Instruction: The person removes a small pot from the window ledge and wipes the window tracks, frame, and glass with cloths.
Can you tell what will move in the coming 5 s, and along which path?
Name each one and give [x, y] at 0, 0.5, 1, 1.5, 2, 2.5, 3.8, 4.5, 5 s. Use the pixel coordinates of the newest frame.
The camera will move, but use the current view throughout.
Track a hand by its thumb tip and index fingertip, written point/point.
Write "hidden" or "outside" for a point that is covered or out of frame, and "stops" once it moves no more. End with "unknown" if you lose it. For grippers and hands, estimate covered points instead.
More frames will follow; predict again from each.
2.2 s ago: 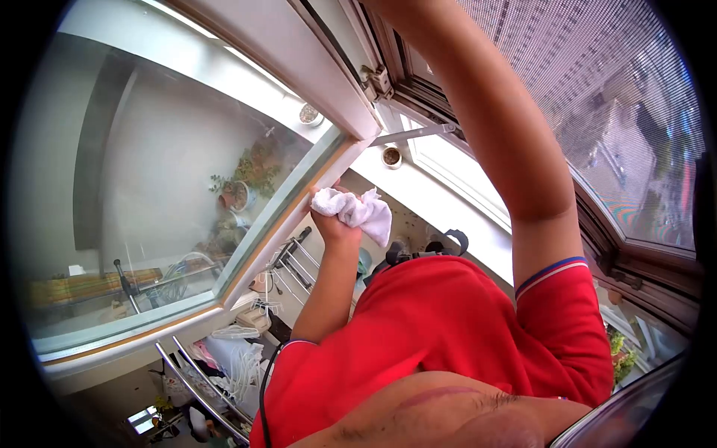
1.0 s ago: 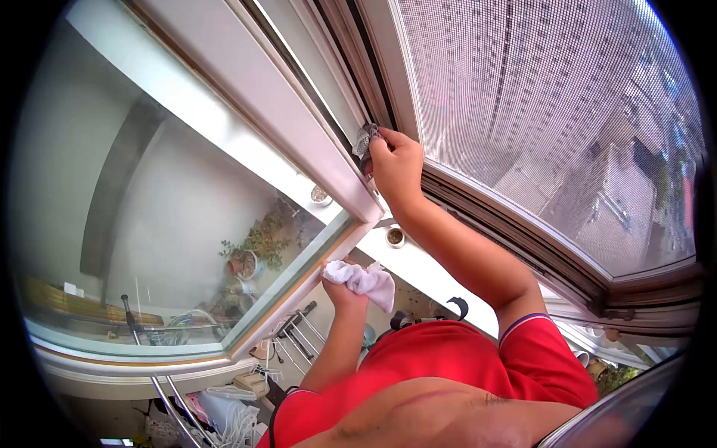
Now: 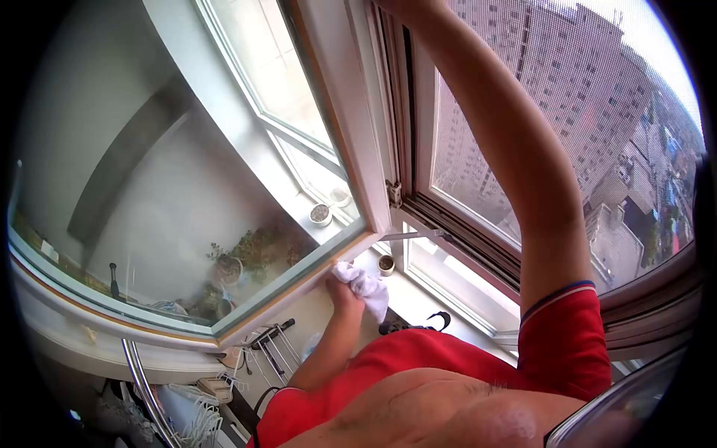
small gray scrubbing cloth: [397, 116] [418, 190] [405, 171] [400, 197] [392, 194] [399, 187] [386, 190] [388, 198] [383, 203]

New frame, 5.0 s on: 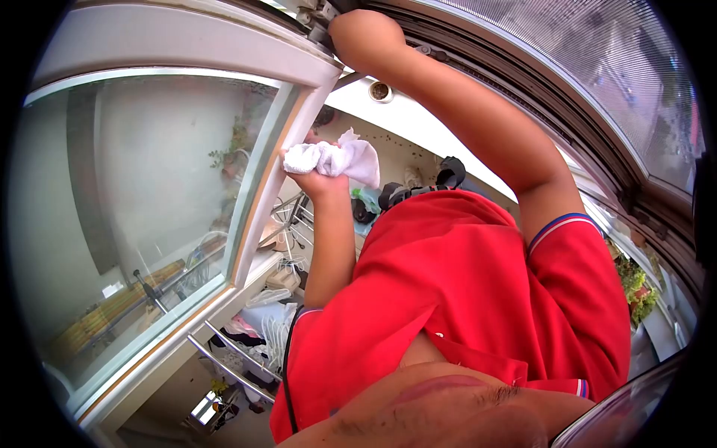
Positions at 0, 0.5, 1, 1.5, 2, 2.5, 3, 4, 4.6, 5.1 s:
white cloth: [336, 159] [335, 157] [375, 181] [367, 142] [430, 136] [402, 158] [383, 197] [396, 179] [395, 174] [372, 171]
small gray scrubbing cloth: [322, 36] [321, 36] [377, 136] [351, 124] [334, 153] [367, 162] [361, 159] [349, 152] [355, 150] [315, 157]
left hand: [277, 150]/[302, 134] [276, 152]/[302, 133] [357, 144]/[369, 120] [328, 133]/[351, 119] [323, 138]/[332, 136] [377, 149]/[376, 154] [377, 148]/[394, 143] [357, 143]/[375, 148] [364, 141]/[382, 144] [322, 147]/[343, 133]
right hand: [338, 43]/[347, 43] [332, 46]/[339, 42] [382, 165]/[382, 158] [385, 154]/[384, 131] [444, 93]/[427, 93] [415, 145]/[407, 135] [430, 189]/[404, 195] [404, 160]/[401, 142] [409, 150]/[401, 143] [428, 183]/[423, 181]

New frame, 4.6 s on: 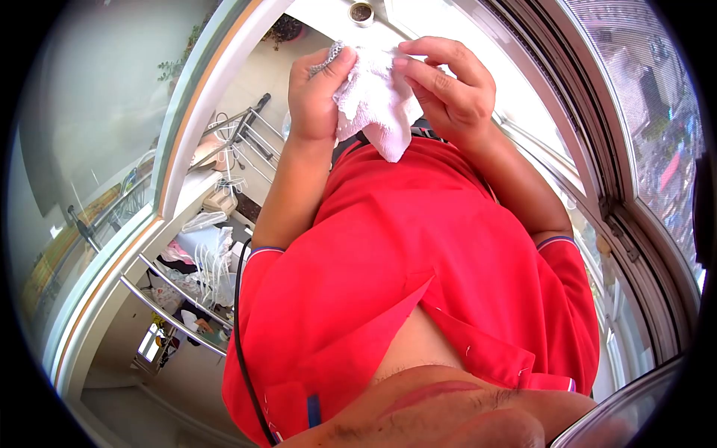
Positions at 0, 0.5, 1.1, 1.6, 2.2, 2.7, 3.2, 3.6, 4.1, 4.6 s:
white cloth: [375, 99] [342, 89] [359, 84] outside outside outside hidden outside hidden hidden
small gray scrubbing cloth: [328, 58] [271, 61] [304, 80] [265, 70] [262, 68] [263, 69] [265, 70] stops
left hand: [343, 48]/[366, 57] [283, 49]/[315, 37] [256, 76]/[307, 56] [204, 85]/[244, 41] [208, 74]/[235, 47] [209, 73]/[238, 47] [215, 70]/[239, 50] [216, 66]/[235, 48] unknown
right hand: [400, 73]/[395, 61] [409, 119]/[406, 116] [372, 86]/[372, 71] unknown

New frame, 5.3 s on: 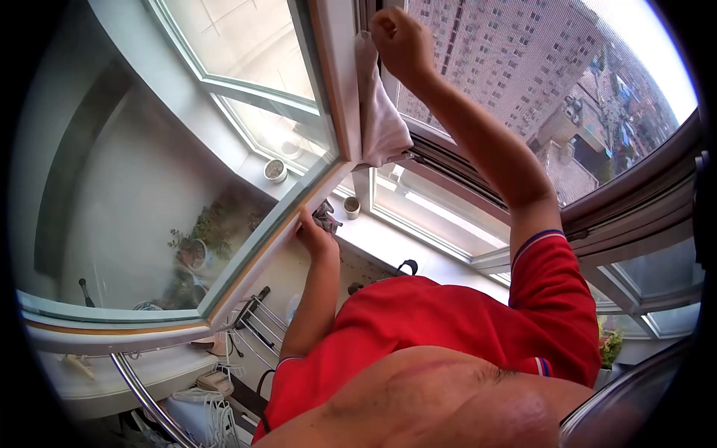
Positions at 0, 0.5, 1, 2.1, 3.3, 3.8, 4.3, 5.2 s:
white cloth: [381, 112] [373, 150] [387, 145] [388, 122] [379, 141] [379, 130] [378, 118] [369, 138]
right hand: [376, 21]/[376, 23] [369, 118]/[368, 105] [386, 67]/[394, 51] [370, 40]/[373, 33] [362, 89]/[368, 81] unknown

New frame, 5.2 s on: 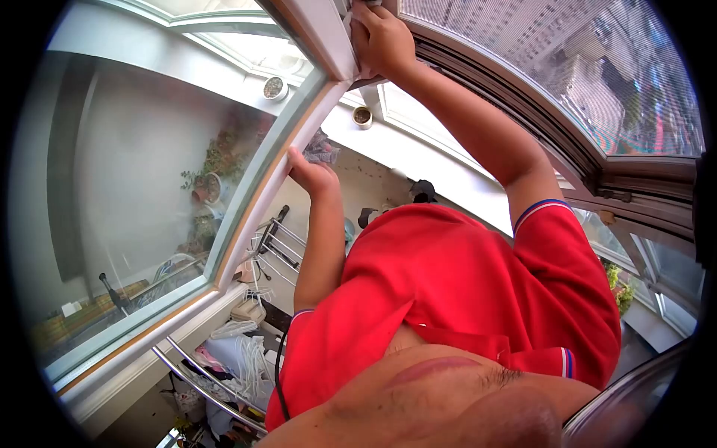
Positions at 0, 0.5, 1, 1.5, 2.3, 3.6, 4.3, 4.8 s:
white cloth: [363, 50] [373, 62] [373, 59] [370, 71] [373, 82] [374, 63] [375, 59] [388, 28]
right hand: [358, 20]/[351, 5] [378, 32]/[381, 17] [365, 28]/[373, 14] [361, 20]/[367, 12] [350, 18]/[357, 10] [345, 11]/outside [359, 21]/[359, 15] outside

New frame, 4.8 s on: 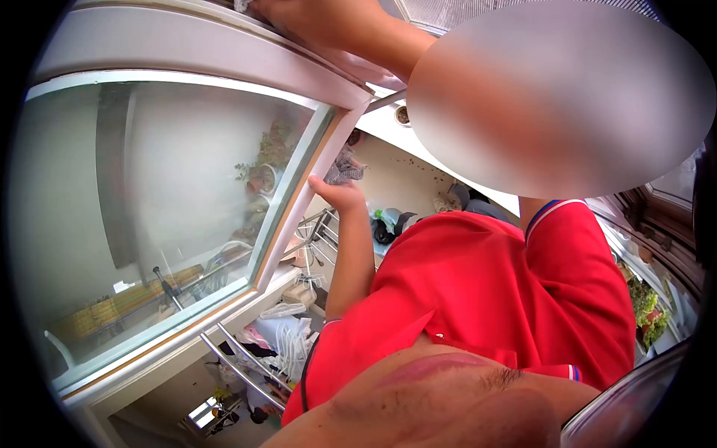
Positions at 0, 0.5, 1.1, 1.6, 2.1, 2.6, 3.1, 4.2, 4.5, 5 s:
white cloth: [364, 69] [375, 80] outside hidden outside [81, 60] [155, 15] [208, 58] [312, 33] outside
left hand: [306, 175]/[319, 148] [305, 180]/[317, 150] [308, 177]/[318, 151] [314, 174]/[326, 149] [314, 171]/[316, 149] [318, 170]/[325, 147] [321, 168]/[321, 153] [303, 178]/[311, 168] [303, 176]/[315, 159] [305, 177]/[314, 159]
right hand: outside [312, 36]/[313, 27] outside unknown

